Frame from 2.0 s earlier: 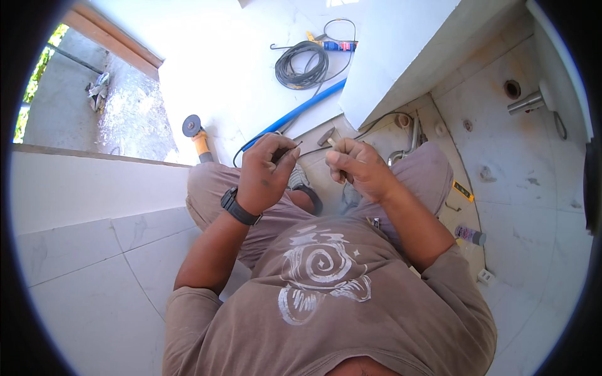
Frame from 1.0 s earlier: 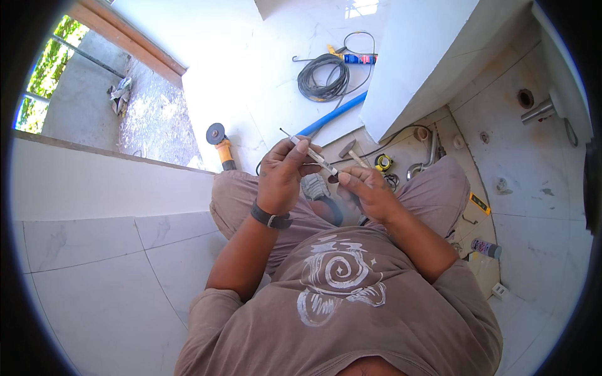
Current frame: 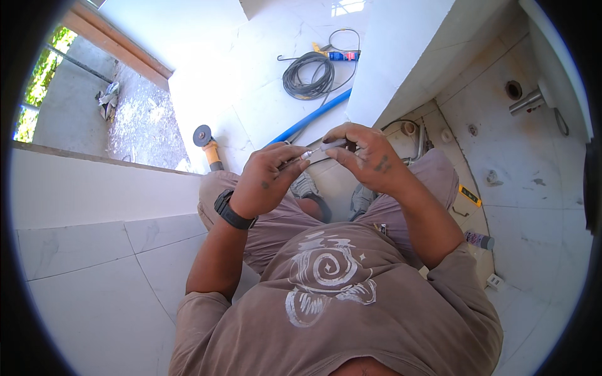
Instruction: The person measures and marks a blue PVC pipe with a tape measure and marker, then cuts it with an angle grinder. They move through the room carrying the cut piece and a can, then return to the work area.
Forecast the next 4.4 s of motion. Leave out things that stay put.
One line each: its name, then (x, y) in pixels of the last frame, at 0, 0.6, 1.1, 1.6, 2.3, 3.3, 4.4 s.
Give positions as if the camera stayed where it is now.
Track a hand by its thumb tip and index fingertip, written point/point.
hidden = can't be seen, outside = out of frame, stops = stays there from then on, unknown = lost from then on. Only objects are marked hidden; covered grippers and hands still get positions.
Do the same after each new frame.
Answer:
yellow angle grinder: (211, 152) (211, 152) (211, 152) (211, 152) (211, 152) (210, 130) (282, 66)
white marker pen: (301, 156) (318, 168) (313, 163) (383, 157) (385, 133) (385, 133) hidden
left hand: (304, 163)/(306, 153) (315, 177)/(308, 177) (282, 156)/(283, 129) (304, 133)/(300, 117) (192, 93)/(193, 92) (219, 144)/(218, 147) (306, 83)/(314, 88)
right hand: (330, 152)/(327, 139) (323, 173)/(323, 166) (324, 172)/(325, 170) (380, 171)/(382, 176) (351, 173)/(352, 172) (308, 161)/(311, 154) (320, 112)/(326, 109)

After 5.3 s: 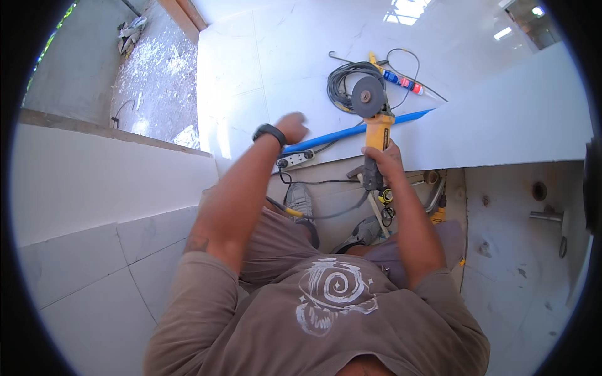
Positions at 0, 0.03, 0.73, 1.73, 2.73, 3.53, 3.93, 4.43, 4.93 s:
yellow angle grinder: (377, 135) (376, 137) (375, 149) (380, 148) (341, 117) (361, 139) (362, 156) (364, 149) (345, 127)
long blue PVC pipe: (354, 131) (354, 131) (381, 117) (388, 102) (394, 113) (394, 113) (397, 114) (406, 100) (394, 108)
left hand: (308, 131)/(303, 122) (296, 131)/(292, 126) (284, 154)/(276, 151) (315, 125)/(305, 116) (338, 105)/(350, 115) (299, 135)/(292, 125) (299, 147)/(296, 143) (306, 129)/(304, 123) (325, 125)/(324, 119)
right hand: (362, 149)/(369, 142) (363, 151)/(370, 144) (366, 165)/(375, 158) (368, 166)/(380, 156) (353, 125)/(325, 124) (356, 164)/(369, 151) (360, 181)/(373, 166) (360, 179)/(376, 161) (341, 166)/(361, 150)

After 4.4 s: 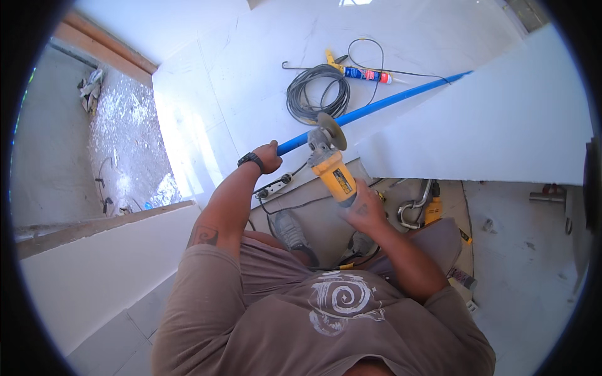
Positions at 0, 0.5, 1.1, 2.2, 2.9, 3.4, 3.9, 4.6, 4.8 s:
yellow angle grinder: (335, 176) (302, 166) (304, 175) (304, 176) (304, 174) (304, 176) stops
long blue PVC pipe: (372, 107) (355, 128) (359, 131) (357, 133) (355, 132) (356, 131) (357, 131) stops
left hand: (277, 158)/(273, 152) (291, 156)/(289, 149) (283, 161)/(277, 155) stops
right hand: (338, 207)/(352, 183) (312, 206)/(330, 182) (314, 213)/(329, 192) (316, 213)/(328, 193) (317, 213)/(329, 192) stops

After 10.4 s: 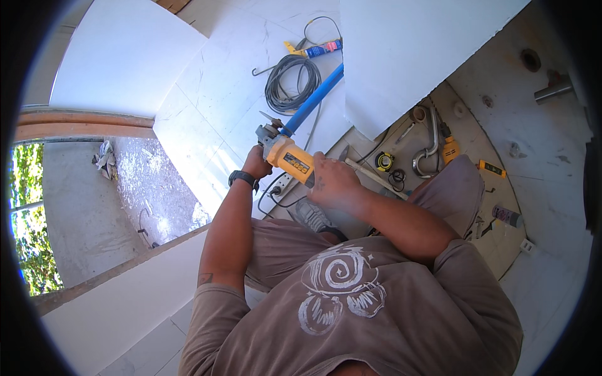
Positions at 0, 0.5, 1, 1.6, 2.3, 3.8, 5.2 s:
yellow angle grinder: (291, 160) (292, 160) (291, 161) (291, 161) (297, 158) (196, 155) (151, 147)
long blue PVC pipe: (314, 99) (314, 98) (315, 98) (314, 98) (324, 127) stops
short blue PVC pipe piece: hidden hidden hidden hidden (257, 148) (263, 163) (263, 163)
left hand: (274, 157)/(274, 157) (275, 157)/(275, 156) (274, 159)/(273, 157) (274, 157)/(273, 157) (263, 156)/(252, 157) (208, 143)/(223, 135) (166, 154)/(158, 153)
right hand: (315, 192)/(321, 167) (314, 191)/(322, 168) (314, 193)/(322, 170) (314, 192)/(321, 169) (320, 188)/(327, 164) (246, 195)/(249, 165) unknown

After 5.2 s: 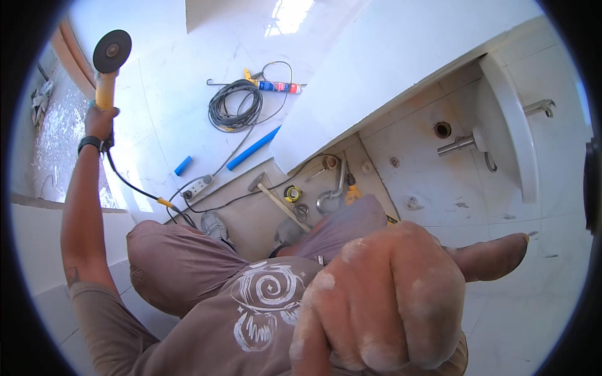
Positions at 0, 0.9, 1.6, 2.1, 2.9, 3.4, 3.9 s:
yellow angle grinder: (105, 94) (140, 165) (142, 176) stops
short blue PVC pipe piece: (183, 165) (183, 165) (183, 165) (183, 165) (183, 165) (183, 165) (194, 157)
left hand: (114, 109)/(105, 106) (148, 177)/(139, 171) (150, 184)/(143, 184) (158, 188)/(145, 189) (170, 215)/(167, 215) (189, 180)/(182, 174) (195, 157)/(196, 160)
right hand: (513, 293)/outside (263, 162)/(262, 175) (281, 214)/(291, 212) (276, 216)/(286, 211) (269, 222)/(278, 216) (288, 218)/(295, 216) (260, 188)/(261, 184)

